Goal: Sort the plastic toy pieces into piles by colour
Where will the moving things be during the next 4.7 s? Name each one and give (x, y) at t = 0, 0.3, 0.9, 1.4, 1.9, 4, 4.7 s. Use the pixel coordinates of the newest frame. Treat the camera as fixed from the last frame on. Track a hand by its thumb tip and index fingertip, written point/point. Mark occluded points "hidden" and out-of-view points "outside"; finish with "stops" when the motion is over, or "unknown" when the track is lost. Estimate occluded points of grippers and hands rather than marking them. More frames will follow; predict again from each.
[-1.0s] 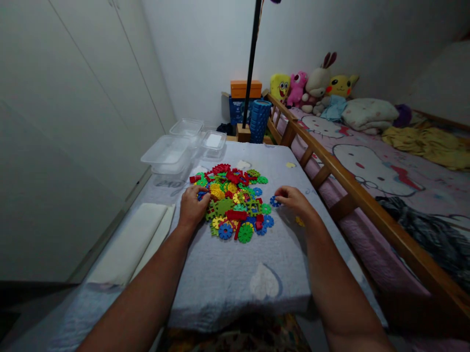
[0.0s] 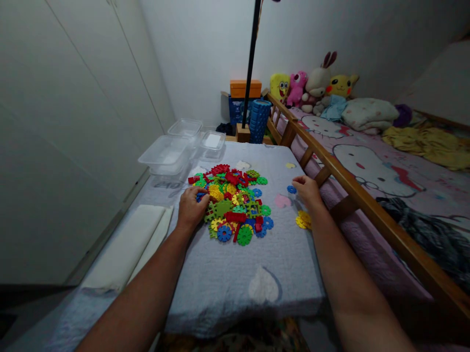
small green gear: (265, 210) (264, 210) (267, 208) (286, 173) (284, 174) hidden (284, 174)
right hand: (292, 184)/(292, 183) (267, 209)/(263, 207) (270, 208)/(268, 206) (288, 174)/(289, 172) (288, 174)/(287, 172) unknown

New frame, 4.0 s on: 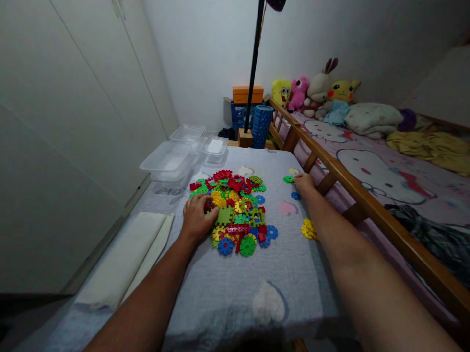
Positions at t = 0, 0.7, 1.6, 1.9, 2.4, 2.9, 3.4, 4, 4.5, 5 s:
small green gear: (261, 188) (262, 189) (290, 178) stops
small blue gear: (260, 199) (260, 199) (260, 199) (260, 199) (260, 199) (262, 199) (299, 195) (294, 198) stops

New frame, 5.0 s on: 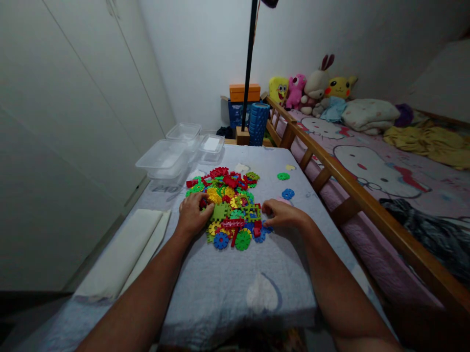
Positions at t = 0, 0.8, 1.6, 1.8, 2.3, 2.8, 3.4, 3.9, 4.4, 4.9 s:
small blue gear: (267, 227) (267, 212) (295, 191) (297, 194) stops
small green gear: hidden (249, 197) (249, 197) (249, 197) (249, 197) (251, 198) (281, 177) (288, 174) stops
right hand: (267, 225)/(265, 216) (269, 216)/(266, 210) (297, 189)/(299, 190) (301, 193)/(301, 194) (272, 193)/(269, 192) (255, 198)/(248, 199) (282, 177)/(284, 175) (290, 177)/(292, 173) (276, 176)/(275, 174) (247, 195)/(244, 190)

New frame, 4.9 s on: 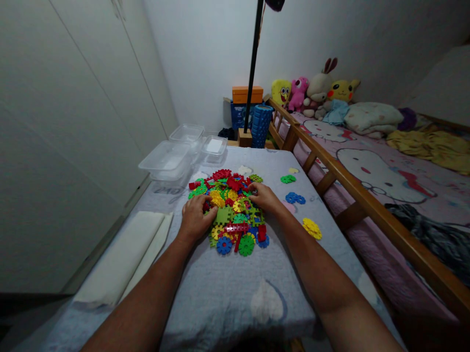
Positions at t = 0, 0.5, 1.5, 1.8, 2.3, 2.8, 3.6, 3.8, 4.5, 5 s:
small green gear: (249, 194) (251, 191) (287, 178) stops
large green gear: (247, 245) (247, 245) (247, 245) (247, 245) (247, 244) (243, 223) (241, 226) (240, 223) (243, 209) (239, 210)
heap of colourful plastic gears and blocks: (231, 209) (231, 209) (231, 209) (231, 209) (228, 204) (226, 197) (225, 200) (225, 198) (226, 198) (227, 201)
left hand: (215, 207)/(212, 202) (215, 207)/(212, 202) (215, 208)/(212, 202) (221, 208)/(217, 200) (245, 257)/(242, 213) (234, 225)/(234, 204) (221, 244)/(213, 199) (226, 237)/(215, 199) (231, 198)/(224, 185) (207, 183)/(210, 186)
right hand: (250, 198)/(247, 193) (254, 195)/(251, 195) (289, 178)/(290, 178) (269, 192)/(269, 189) (247, 260)/(248, 209) (238, 233)/(241, 199) (238, 239)/(241, 200) (235, 233)/(240, 200) (242, 212)/(242, 203) (246, 207)/(242, 203)

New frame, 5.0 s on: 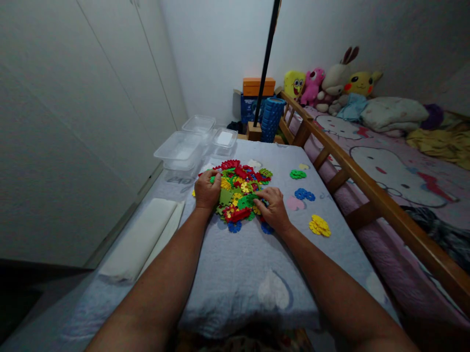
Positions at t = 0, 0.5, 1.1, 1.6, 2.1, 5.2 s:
large green gear: (248, 202) (249, 201) (302, 174) (301, 175) (301, 175) hidden
olive green square plate: (265, 173) (265, 173) (265, 173) (265, 173) (265, 173) (291, 156)
right hand: (255, 200)/(251, 196) (257, 197)/(255, 197) (307, 171)/(310, 172) (309, 174)/(311, 176) (267, 179)/(266, 175) unknown

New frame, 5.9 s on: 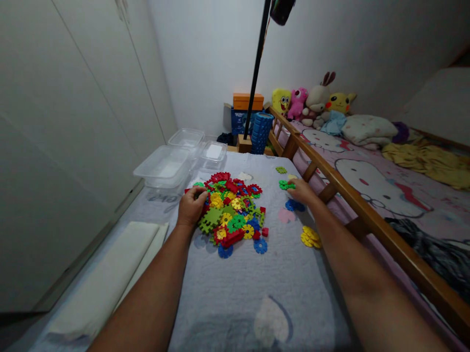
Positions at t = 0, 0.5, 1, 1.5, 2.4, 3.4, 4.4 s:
olive green square plate: (257, 215) (257, 215) (257, 215) (257, 215) (257, 215) (257, 212) (283, 168)
bunch of yellow gears: (311, 238) (311, 238) (310, 237) (312, 242) (312, 243) (317, 245) (317, 245)
right hand: (288, 193)/(286, 190) (292, 210)/(289, 204) (302, 240)/(301, 240) (290, 210)/(290, 200) (305, 240)/(304, 238) (264, 209)/(264, 207) (284, 168)/(285, 167)

